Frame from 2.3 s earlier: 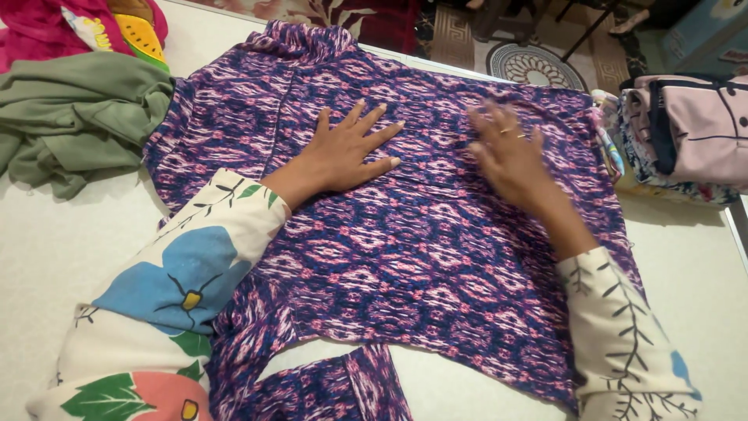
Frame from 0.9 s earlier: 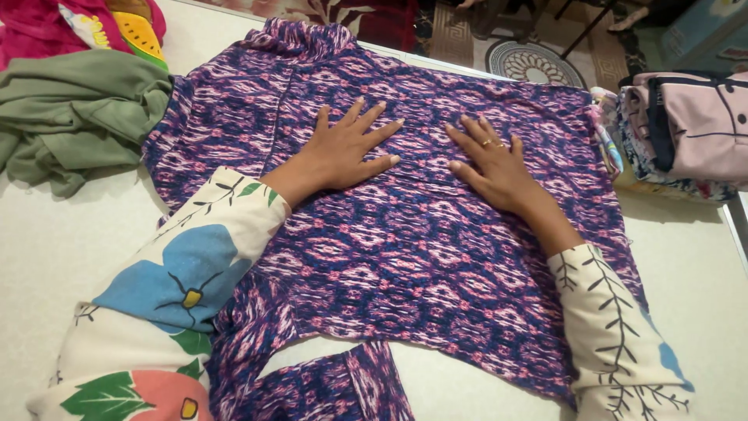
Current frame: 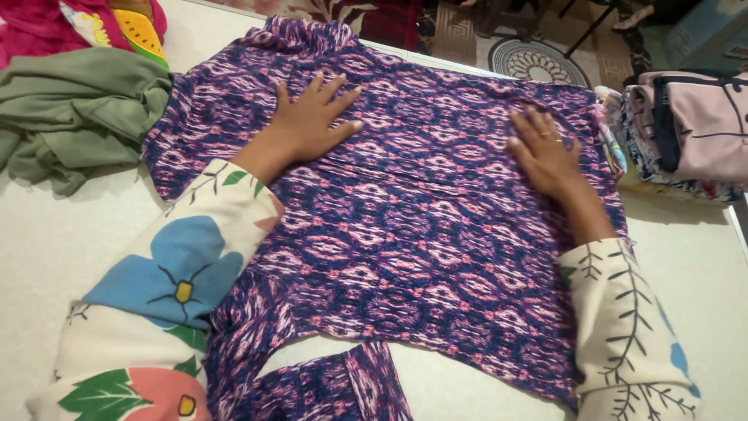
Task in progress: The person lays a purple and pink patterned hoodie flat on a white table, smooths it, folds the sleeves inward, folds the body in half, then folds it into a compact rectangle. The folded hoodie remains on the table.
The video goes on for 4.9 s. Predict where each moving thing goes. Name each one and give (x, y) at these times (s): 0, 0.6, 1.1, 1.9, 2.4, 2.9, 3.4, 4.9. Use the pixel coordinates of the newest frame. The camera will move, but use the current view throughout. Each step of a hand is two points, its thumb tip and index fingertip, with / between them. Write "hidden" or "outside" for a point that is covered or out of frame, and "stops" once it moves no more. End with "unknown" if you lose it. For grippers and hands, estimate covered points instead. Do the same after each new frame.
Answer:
right hand: (510, 138)/(512, 113) (528, 138)/(535, 112) (527, 137)/(534, 112) (527, 138)/(534, 113) (527, 137)/(534, 113) (431, 182)/(417, 149) (523, 136)/(524, 113) (438, 167)/(427, 137)

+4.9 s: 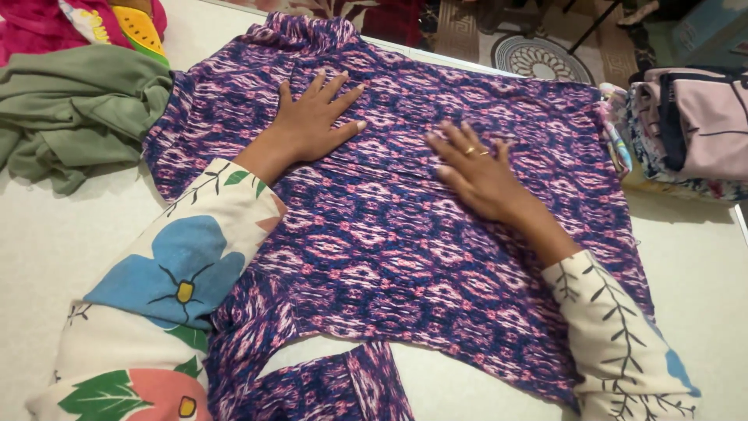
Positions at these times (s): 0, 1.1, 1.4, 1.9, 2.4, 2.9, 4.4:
left hand: (361, 124)/(361, 88) (360, 124)/(361, 87) (361, 124)/(361, 87) (363, 123)/(362, 88) (361, 125)/(362, 88) (361, 124)/(362, 87) (414, 179)/(417, 137)
right hand: (438, 164)/(428, 134) (531, 135)/(537, 111) (532, 135)/(538, 111) (532, 136)/(537, 112) (533, 136)/(539, 111) (534, 137)/(539, 111) (435, 171)/(421, 137)

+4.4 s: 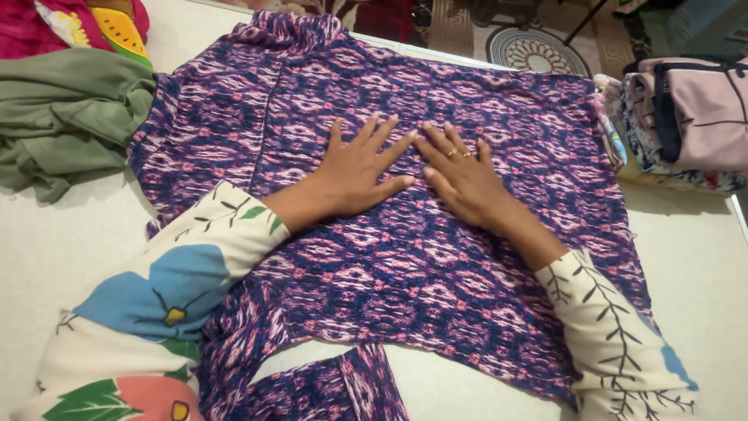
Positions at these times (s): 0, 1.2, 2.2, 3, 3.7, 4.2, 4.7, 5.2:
right hand: (428, 171)/(413, 138) (426, 174)/(410, 140) (503, 124)/(501, 90) (513, 132)/(516, 109) (427, 169)/(417, 135) (496, 133)/(495, 109) (524, 128)/(534, 100) (430, 170)/(421, 136)

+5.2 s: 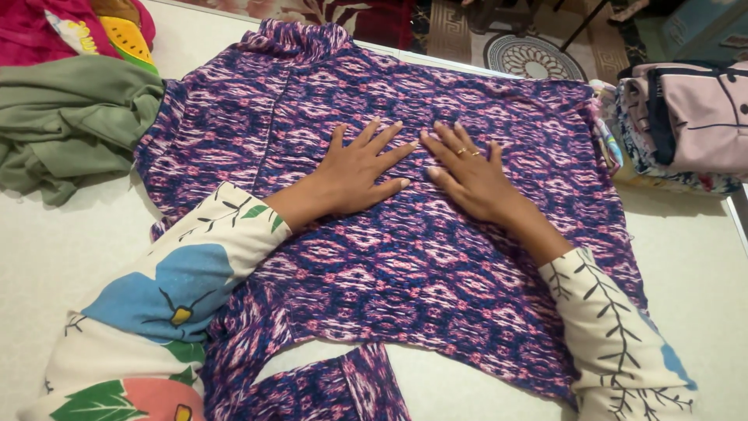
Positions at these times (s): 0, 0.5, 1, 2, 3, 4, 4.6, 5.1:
right hand: (430, 170)/(421, 137) (502, 135)/(502, 110) (493, 130)/(494, 94) (525, 128)/(528, 107) (466, 145)/(461, 114) (413, 186)/(409, 143) (510, 133)/(512, 109) (521, 131)/(526, 110)

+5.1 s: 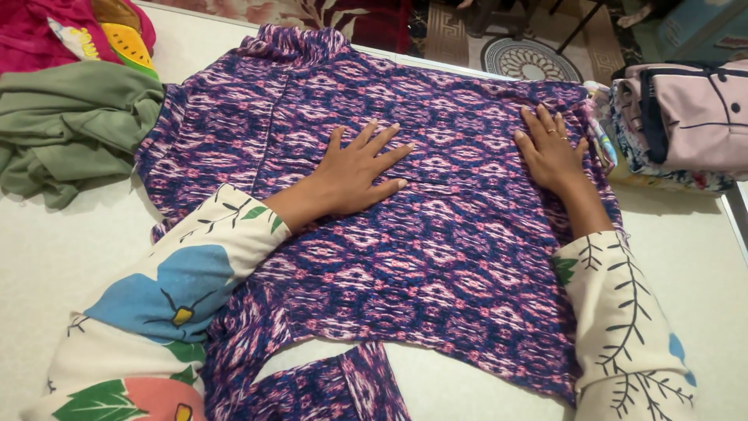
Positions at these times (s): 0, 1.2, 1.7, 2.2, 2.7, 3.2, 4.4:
right hand: (518, 134)/(523, 112) (518, 132)/(522, 111) (518, 133)/(522, 111) (518, 133)/(523, 112) (459, 145)/(457, 111) (463, 149)/(456, 119) (460, 149)/(453, 119)

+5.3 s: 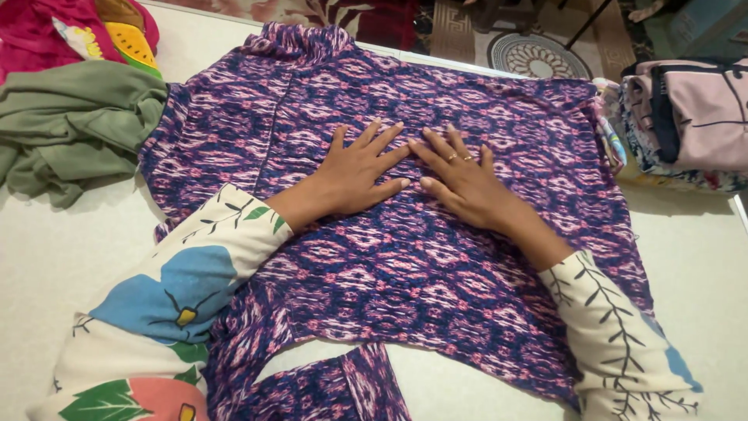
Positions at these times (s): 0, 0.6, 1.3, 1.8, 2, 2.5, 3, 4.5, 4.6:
right hand: (424, 181)/(413, 146) (515, 131)/(513, 108) (443, 159)/(431, 129) (534, 131)/(540, 107) (498, 123)/(504, 86) (446, 158)/(439, 128) (532, 129)/(541, 108) (563, 251)/(564, 203) (573, 302)/(575, 268)

